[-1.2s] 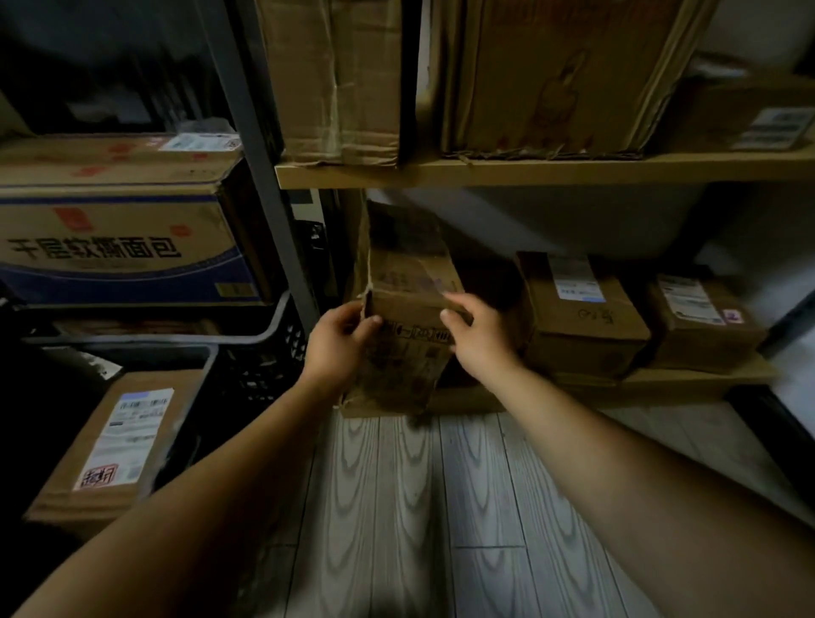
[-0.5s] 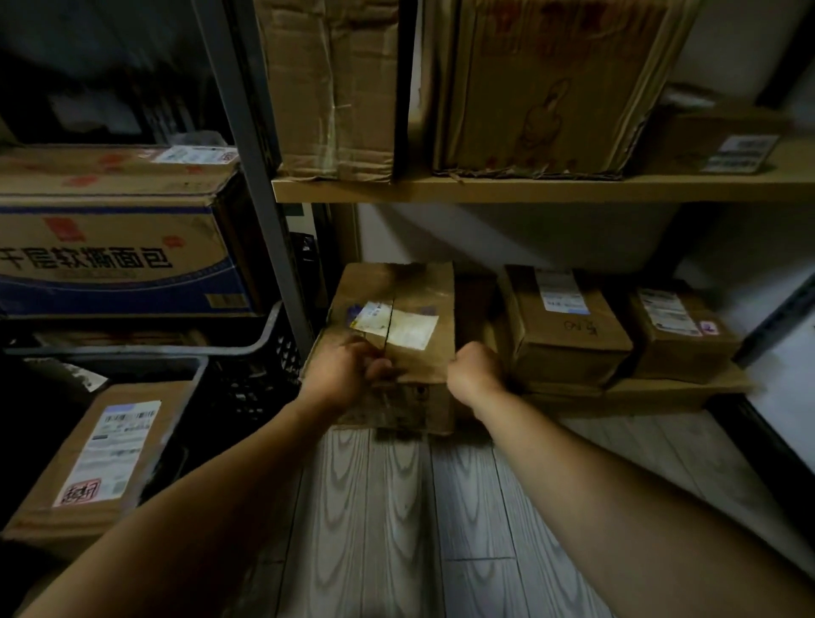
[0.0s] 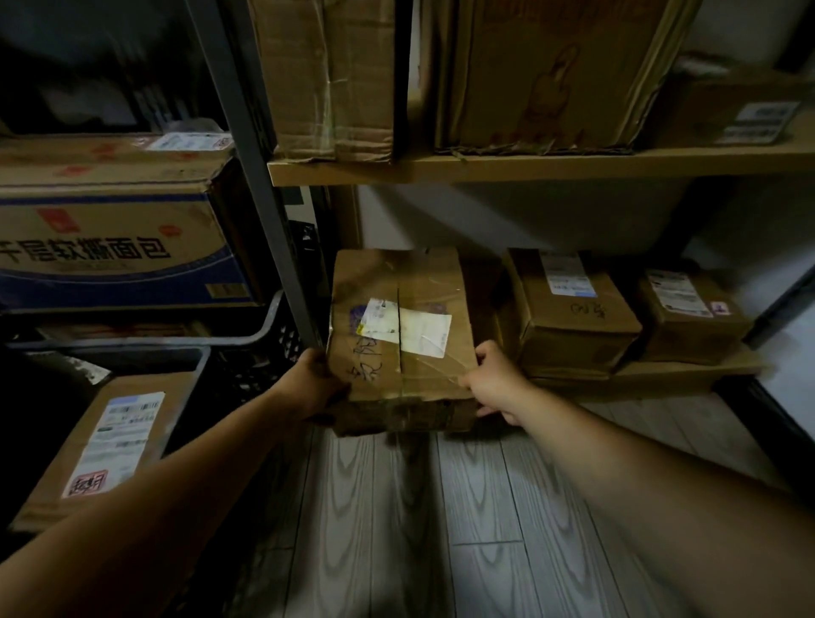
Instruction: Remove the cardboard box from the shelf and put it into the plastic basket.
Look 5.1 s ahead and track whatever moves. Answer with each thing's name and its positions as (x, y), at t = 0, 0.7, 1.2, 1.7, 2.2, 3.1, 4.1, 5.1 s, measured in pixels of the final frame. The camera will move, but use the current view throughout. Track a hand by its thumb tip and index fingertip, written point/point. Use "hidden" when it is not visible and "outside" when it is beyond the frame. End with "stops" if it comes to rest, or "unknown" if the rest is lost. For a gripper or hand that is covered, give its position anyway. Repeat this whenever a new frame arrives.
large taped cardboard box: (400, 338) (410, 318) (402, 323) (403, 320) (406, 320) (363, 325) stops
medium cardboard box with blue-white label: (572, 312) (572, 312) (572, 312) (572, 312) (572, 312) (548, 318) (551, 322) (524, 297)
left hand: (350, 381)/(334, 354) (353, 401)/(336, 364) (353, 337)/(353, 331) (381, 330)/(373, 311) (431, 308)/(427, 283) (558, 310)/(523, 313) (554, 353)/(529, 313) (525, 311)/(510, 285)
right hand: (459, 377)/(466, 353) (470, 400)/(488, 364) (465, 332)/(462, 321) (458, 331)/(463, 315) (517, 321)/(528, 305) (595, 308)/(610, 296) (604, 354)/(619, 333) (577, 312)/(583, 282)

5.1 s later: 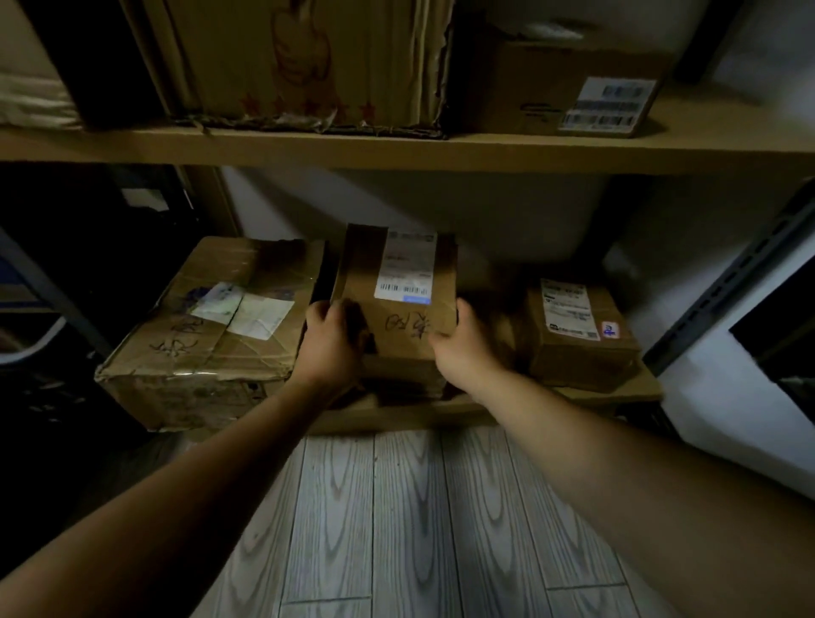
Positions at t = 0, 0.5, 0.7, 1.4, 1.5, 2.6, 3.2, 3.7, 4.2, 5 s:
medium cardboard box with blue-white label: (397, 306) (388, 318) (380, 319) stops
small cardboard box with red-edged sticker: (579, 331) (579, 331) (579, 331) (573, 320) (571, 320) (573, 310) (588, 313) (588, 314) (591, 319) (559, 316)
left hand: (363, 328)/(353, 295) (431, 318)/(413, 278) (506, 340)/(487, 300) (574, 321)/(541, 318) (569, 322)/(558, 325) (555, 408)/(553, 351) (607, 454)/(555, 364) (576, 421)/(567, 357) (578, 392)/(587, 337) (552, 346)/(538, 309)
right hand: (431, 330)/(447, 293) (483, 331)/(497, 304) (555, 342)/(562, 318) (614, 326)/(635, 318) (606, 330)/(616, 324) (614, 385)/(625, 339) (642, 424)/(662, 353) (624, 427)/(650, 344) (619, 392)/(656, 336) (592, 345)/(613, 314)

